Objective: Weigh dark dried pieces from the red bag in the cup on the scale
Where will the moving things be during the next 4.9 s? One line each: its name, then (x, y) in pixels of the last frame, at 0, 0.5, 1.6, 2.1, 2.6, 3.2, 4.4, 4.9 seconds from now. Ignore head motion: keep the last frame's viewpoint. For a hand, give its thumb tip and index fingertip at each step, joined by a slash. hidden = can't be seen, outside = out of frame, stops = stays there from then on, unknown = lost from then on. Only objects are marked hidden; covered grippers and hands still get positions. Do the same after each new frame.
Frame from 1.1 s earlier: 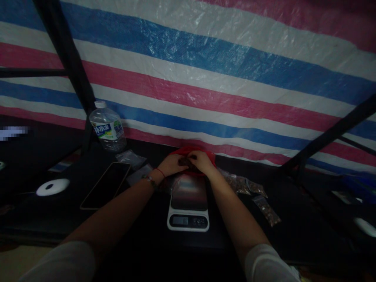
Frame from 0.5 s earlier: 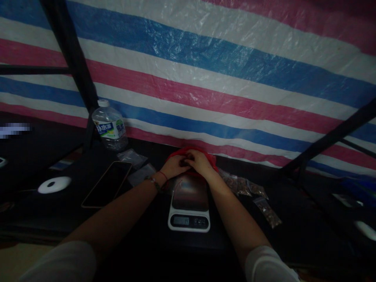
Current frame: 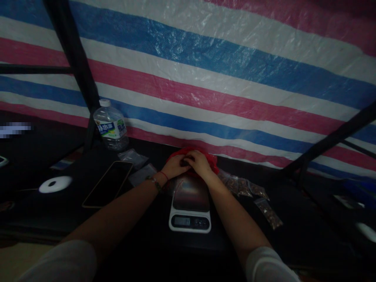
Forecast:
left hand: (192, 166)/(190, 162) (187, 161)/(185, 154) (190, 168)/(189, 162) (189, 165)/(188, 163) (188, 164)/(187, 160) (187, 162)/(188, 156) (188, 165)/(188, 158) (189, 167)/(189, 161)
right hand: (185, 158)/(185, 158) (188, 171)/(186, 164) (188, 157)/(185, 156) (190, 160)/(183, 158) (193, 158)/(183, 157) (182, 176)/(178, 178) (195, 170)/(194, 168) (199, 165)/(194, 165)

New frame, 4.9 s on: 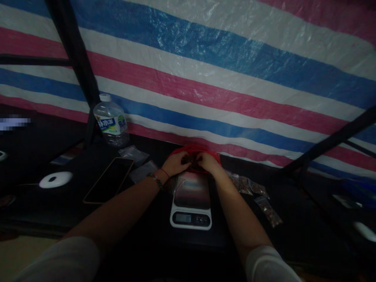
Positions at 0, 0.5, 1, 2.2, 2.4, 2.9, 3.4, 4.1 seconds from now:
left hand: (190, 165)/(190, 158) (191, 165)/(192, 159) (191, 164)/(192, 159) (189, 164)/(190, 155) (190, 164)/(191, 158) (190, 165)/(191, 157) (191, 165)/(192, 157) (188, 165)/(192, 148)
right hand: (200, 163)/(196, 162) (191, 159)/(186, 156) (192, 158)/(186, 157) (193, 159)/(190, 158) (194, 156)/(191, 157) (194, 156)/(189, 156) (193, 157)/(189, 157) (193, 163)/(188, 156)

